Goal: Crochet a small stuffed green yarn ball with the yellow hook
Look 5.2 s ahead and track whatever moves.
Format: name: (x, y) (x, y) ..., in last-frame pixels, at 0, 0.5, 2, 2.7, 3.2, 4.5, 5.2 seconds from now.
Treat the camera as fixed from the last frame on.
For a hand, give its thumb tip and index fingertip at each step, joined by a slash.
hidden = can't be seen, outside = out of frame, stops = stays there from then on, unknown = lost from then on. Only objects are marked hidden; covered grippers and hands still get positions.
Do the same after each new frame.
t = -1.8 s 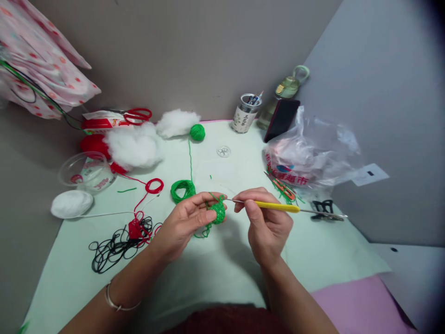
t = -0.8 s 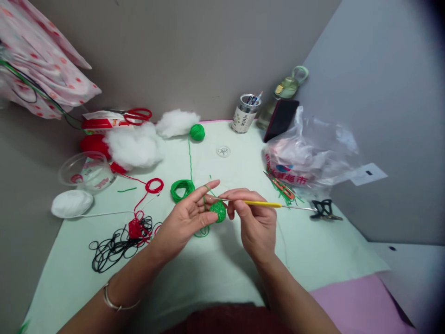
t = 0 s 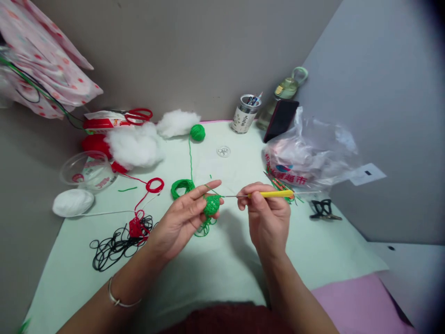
yellow crochet hook: (271, 194) (271, 194) (259, 227) (257, 205) (263, 208) (262, 195) (260, 192)
small green crocheted ball: (212, 204) (214, 205) (221, 216) (211, 211) (210, 219) (212, 220) (210, 226)
left hand: (212, 200)/(219, 182) (214, 201)/(221, 183) (219, 210)/(228, 188) (217, 202)/(224, 189) (216, 202)/(222, 191) (217, 201)/(219, 187) (220, 209)/(223, 192)
right hand: (250, 191)/(242, 193) (250, 193)/(243, 194) (234, 205)/(226, 201) (232, 200)/(224, 200) (235, 203)/(227, 201) (243, 193)/(236, 195) (247, 192)/(238, 196)

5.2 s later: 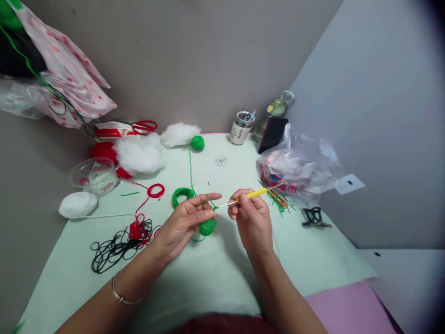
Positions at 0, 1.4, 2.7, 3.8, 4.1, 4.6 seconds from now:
yellow crochet hook: (252, 195) (208, 247) (148, 221) (240, 249) (250, 209) (233, 226)
small green crocheted ball: (207, 225) (167, 249) (140, 212) (207, 239) (208, 246) (196, 232)
orange thread snips: (277, 198) (257, 202) (249, 186) (220, 253) stops
left hand: (217, 209)/(219, 196) (171, 219)/(162, 217) (127, 187)/(126, 197) (220, 219)/(214, 221) (226, 232)/(220, 230) (212, 231)/(210, 231)
right hand: (240, 194)/(233, 198) (260, 191)/(258, 188) (245, 189)/(239, 184) (214, 231)/(204, 212) (249, 193)/(237, 177) (210, 236)/(215, 238)

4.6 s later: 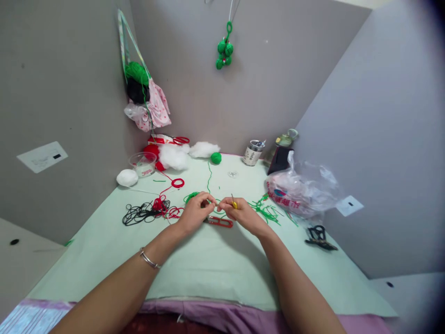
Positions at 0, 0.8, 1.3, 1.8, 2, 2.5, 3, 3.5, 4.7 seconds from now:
yellow crochet hook: (235, 204) (250, 193) (247, 194) stops
small green crocheted ball: (206, 204) (215, 203) (216, 204) (209, 202) (214, 204) (214, 205) (211, 207) (216, 206) (211, 208)
left hand: (218, 206)/(216, 207) (219, 204)/(222, 196) (218, 199)/(224, 202) (211, 194)/(215, 201) (214, 197)/(220, 199) (218, 208)/(222, 204) (214, 205)/(218, 204) (215, 199)/(222, 205) (215, 208)/(217, 206)
right hand: (216, 205)/(219, 213) (233, 190)/(229, 195) (230, 192)/(226, 197) (229, 193)/(224, 198) (230, 192)/(226, 197) (230, 193)/(226, 198) (226, 195)/(222, 200) (230, 193)/(225, 197) (227, 195)/(222, 199)

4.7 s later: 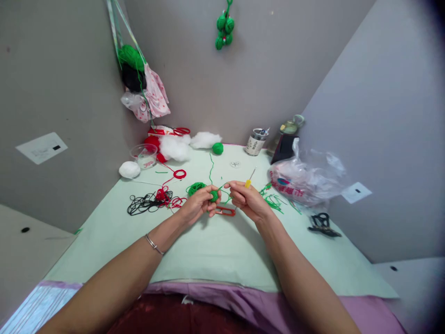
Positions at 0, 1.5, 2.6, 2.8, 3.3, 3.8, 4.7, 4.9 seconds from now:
yellow crochet hook: (248, 184) (251, 182) (251, 181) (227, 196) (231, 191) (243, 180) (316, 178) (315, 175)
small green crocheted ball: (213, 196) (214, 191) (240, 185) (244, 184) stops
ring-shaped green yarn skein: (196, 188) (196, 188) (196, 188) (196, 188) hidden hidden (181, 175) (181, 177)
left hand: (217, 196)/(219, 194) (214, 185)/(222, 191) (207, 176)/(216, 183) (200, 173)/(213, 179) (199, 170)/(211, 177) (203, 175)/(208, 177) (183, 178)/(184, 176) (182, 179)/(184, 173)
right hand: (229, 183)/(224, 188) (232, 180)/(228, 183) (239, 181)/(237, 186) (213, 199)/(218, 207) (216, 195)/(218, 198) (228, 183)/(231, 186) (316, 164)/(321, 166) (315, 163)/(315, 164)

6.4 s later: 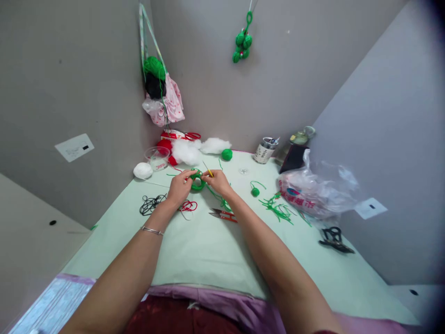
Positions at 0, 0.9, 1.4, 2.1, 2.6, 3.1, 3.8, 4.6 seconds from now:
yellow crochet hook: (211, 173) (383, 164) (320, 183) (260, 212) (261, 248) (269, 236) (260, 236) (263, 239)
left hand: (199, 174)/(198, 169) (189, 171)/(187, 167) (181, 163)/(178, 160) (224, 180)/(239, 190) (242, 218)/(247, 222) (236, 223)/(239, 227) (237, 231)/(241, 229) (238, 232)/(239, 227)
right hand: (199, 175)/(203, 174) (389, 146)/(383, 153) (308, 173)/(303, 179) (241, 207)/(236, 221) (247, 223)/(244, 223) (245, 225)/(243, 235) (238, 230)/(238, 234) (239, 227)/(240, 228)

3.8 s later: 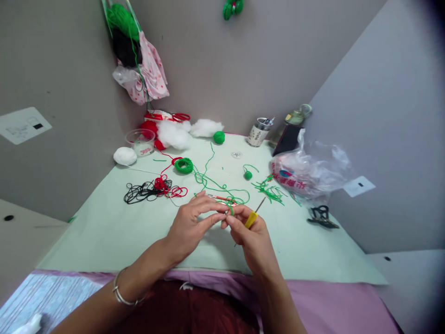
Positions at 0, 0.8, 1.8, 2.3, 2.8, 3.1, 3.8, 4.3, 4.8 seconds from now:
yellow crochet hook: (251, 220) (253, 222) (254, 219) (251, 220) (253, 220) (252, 221) (328, 270) (250, 220) (253, 223)
left hand: (226, 215)/(230, 213) (227, 217)/(229, 212) (225, 216)/(224, 220) (228, 215)/(224, 218) (232, 221)/(231, 221) (235, 223)/(232, 223) (227, 216)/(224, 217) (232, 216)/(226, 217) (231, 218)/(226, 220)
right hand: (227, 214)/(227, 219) (228, 211)/(230, 213) (231, 212)/(231, 213) (227, 214)/(229, 216) (229, 211)/(230, 213) (229, 212)/(230, 213) (280, 236)/(276, 240) (229, 212)/(229, 219) (229, 214)/(229, 225)

